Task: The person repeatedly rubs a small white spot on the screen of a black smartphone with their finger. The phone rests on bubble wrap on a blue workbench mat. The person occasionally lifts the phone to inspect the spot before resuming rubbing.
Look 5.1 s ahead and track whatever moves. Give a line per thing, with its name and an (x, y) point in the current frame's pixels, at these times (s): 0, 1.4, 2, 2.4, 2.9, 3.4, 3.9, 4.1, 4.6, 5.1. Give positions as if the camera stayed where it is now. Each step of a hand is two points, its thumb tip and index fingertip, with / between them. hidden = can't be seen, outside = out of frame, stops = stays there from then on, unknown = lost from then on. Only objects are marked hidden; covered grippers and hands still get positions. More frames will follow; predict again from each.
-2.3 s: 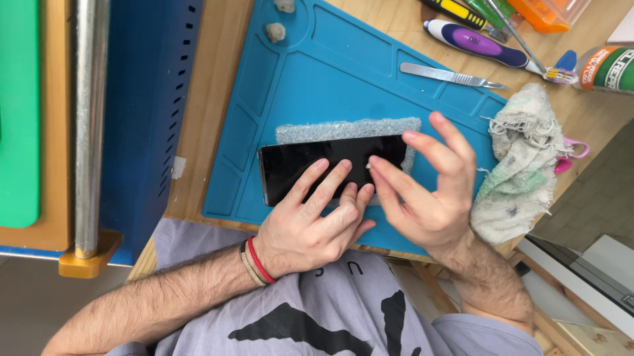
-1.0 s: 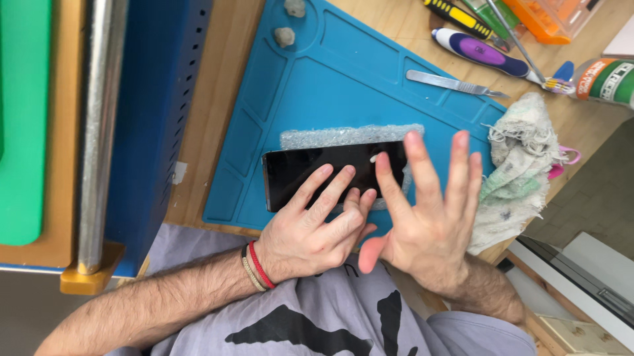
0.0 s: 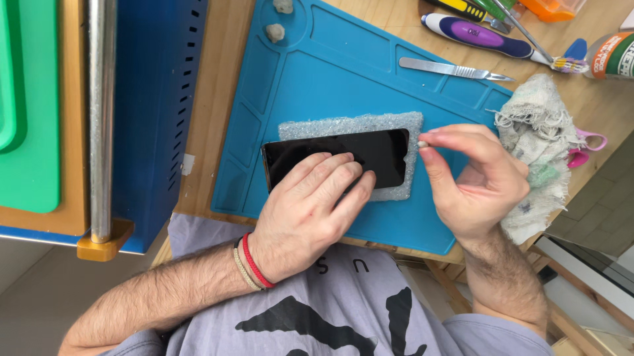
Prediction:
black smartphone: (336, 164) (347, 168) (355, 154) (352, 152) (357, 151) (352, 152) (353, 149) (355, 151) (355, 152) (347, 151)
small white glue lump: (422, 144) (432, 163) (401, 164) (381, 164) (380, 159) (376, 153) (376, 146) (376, 144) (376, 136) (370, 148)
bubble wrap sheet: (348, 160) (350, 161) (356, 148) stops
left hand: (355, 186)/(370, 178) (362, 190)/(359, 140) (361, 180)/(354, 130) (361, 176)/(359, 144) (363, 175)/(362, 143) (360, 176)/(358, 144) (360, 176)/(358, 141) (360, 179)/(357, 143) (359, 174)/(344, 145) (356, 175)/(343, 146)
right hand: (423, 140)/(435, 139) (429, 158)/(438, 159) (384, 168)/(380, 148) (354, 242)/(379, 169) (390, 146)/(382, 155) (371, 193)/(378, 154) (343, 253)/(370, 153) (341, 240)/(365, 151) (383, 137)/(371, 141) (345, 209)/(371, 154)

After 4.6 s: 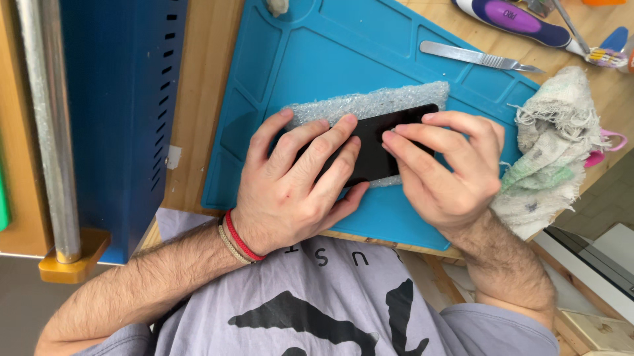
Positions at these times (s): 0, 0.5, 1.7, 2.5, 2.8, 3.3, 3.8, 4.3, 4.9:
black smartphone: (366, 150) (357, 149) (361, 149) (355, 151) (353, 151) (357, 152) (355, 152) stops
small white glue lump: (390, 133) (381, 144) (383, 143) (369, 144) (371, 144) (375, 145) (377, 133) (370, 133) (367, 139)
right hand: (398, 133)/(385, 138) (350, 211)/(381, 151) (406, 130)/(426, 138) (387, 183)/(441, 154) (398, 186)/(453, 155) (383, 140)/(411, 121) (397, 170)/(406, 154) (381, 194)/(392, 164) (381, 196)/(388, 162)

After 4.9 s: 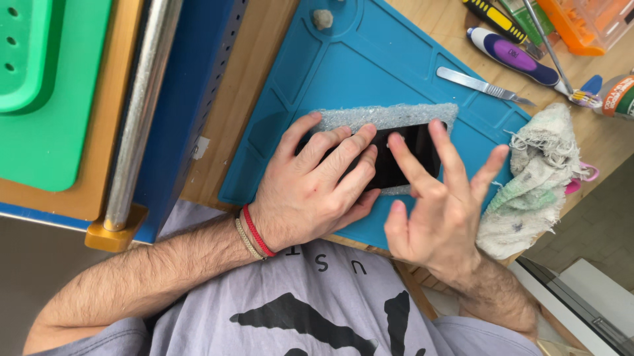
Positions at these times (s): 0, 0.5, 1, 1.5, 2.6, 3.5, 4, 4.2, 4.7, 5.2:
black smartphone: (372, 159) (374, 158) (376, 162) (374, 161) (376, 162) (389, 158) stops
small white glue lump: (388, 145) (387, 144) (388, 150) (386, 144) (397, 143) (398, 157) (387, 160) (386, 160) (386, 158) (383, 155)
left hand: (377, 182)/(371, 152) (383, 183)/(373, 150) (384, 187)/(374, 151) (381, 187)/(373, 149) (385, 186)/(376, 150) (394, 185)/(381, 149) (391, 183)/(378, 150) (391, 183)/(377, 150) (390, 183)/(377, 149) (392, 190)/(377, 150)
right hand: (398, 198)/(405, 169) (395, 192)/(400, 162) (394, 185)/(402, 167) (351, 255)/(398, 165) (416, 134)/(429, 153) (410, 166)/(419, 167) (371, 211)/(399, 198) (373, 217)/(399, 201) (371, 221)/(395, 205) (363, 217)/(388, 201)

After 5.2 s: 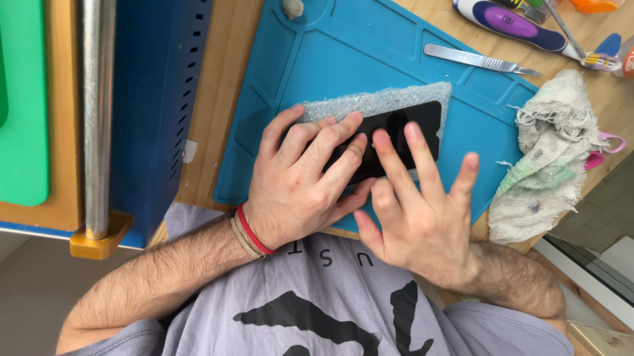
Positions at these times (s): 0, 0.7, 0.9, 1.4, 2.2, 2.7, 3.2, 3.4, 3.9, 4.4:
small white glue lump: (373, 145) (394, 145) (381, 154) (375, 151) (378, 164) (387, 160) (388, 163) (385, 163) (383, 164) (383, 175)
left hand: (378, 180)/(363, 140) (376, 172)/(361, 140) (375, 172)/(360, 140) (375, 172)/(360, 138) (373, 175)/(357, 142) (370, 173)/(356, 142) (372, 173)/(358, 141) (368, 174)/(358, 142) (359, 178)/(356, 142) (362, 178)/(357, 141)
right hand: (357, 210)/(383, 192) (403, 138)/(425, 158) (393, 168)/(402, 188) (385, 171)/(388, 162) (410, 190)/(399, 190) (393, 203)/(393, 188) (377, 216)/(388, 204) (373, 217)/(386, 200) (365, 219)/(382, 204) (369, 235)/(383, 208)

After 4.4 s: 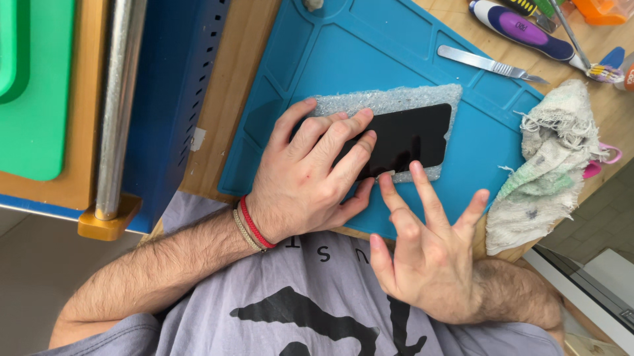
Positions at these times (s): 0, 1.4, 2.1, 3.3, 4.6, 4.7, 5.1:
small white glue lump: (390, 173) hidden (373, 156) hidden (380, 145) (378, 149) (374, 155)
right hand: (374, 233)/(389, 205) (377, 155)/(388, 153) (362, 235)/(378, 154) (393, 145)/(391, 145) (387, 145)/(378, 149) (383, 149)/(383, 149) (390, 166)/(383, 154)

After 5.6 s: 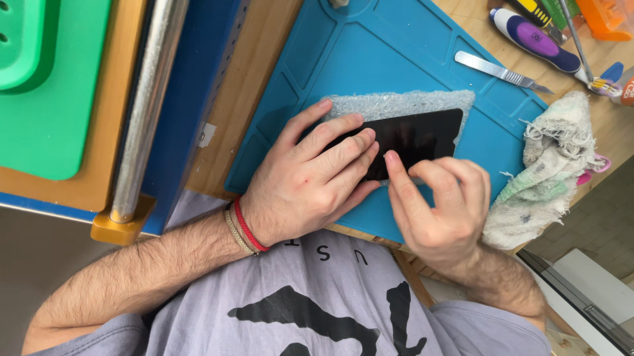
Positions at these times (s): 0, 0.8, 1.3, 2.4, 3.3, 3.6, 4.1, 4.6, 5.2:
small white glue lump: (385, 156) (387, 153) (390, 152) (395, 152) hidden hidden hidden (520, 146) hidden
bubble wrap sheet: (391, 139) (391, 139) (391, 139) (391, 139) (391, 139) (391, 139) (391, 139) (391, 139) (383, 129)
left hand: (383, 176)/(376, 147) (383, 175)/(378, 147) (383, 176)/(377, 147) (383, 176)/(377, 147) (384, 179)/(376, 146) (385, 178)/(377, 144) (383, 177)/(375, 146) (391, 174)/(381, 147) (397, 182)/(373, 150)
right hand: (401, 166)/(389, 155) (363, 263)/(390, 153) (354, 259)/(394, 152) (355, 258)/(395, 155) (357, 225)/(397, 121) (355, 222)/(397, 118) (371, 209)/(395, 119) (517, 140)/(526, 139) (452, 165)/(453, 165)

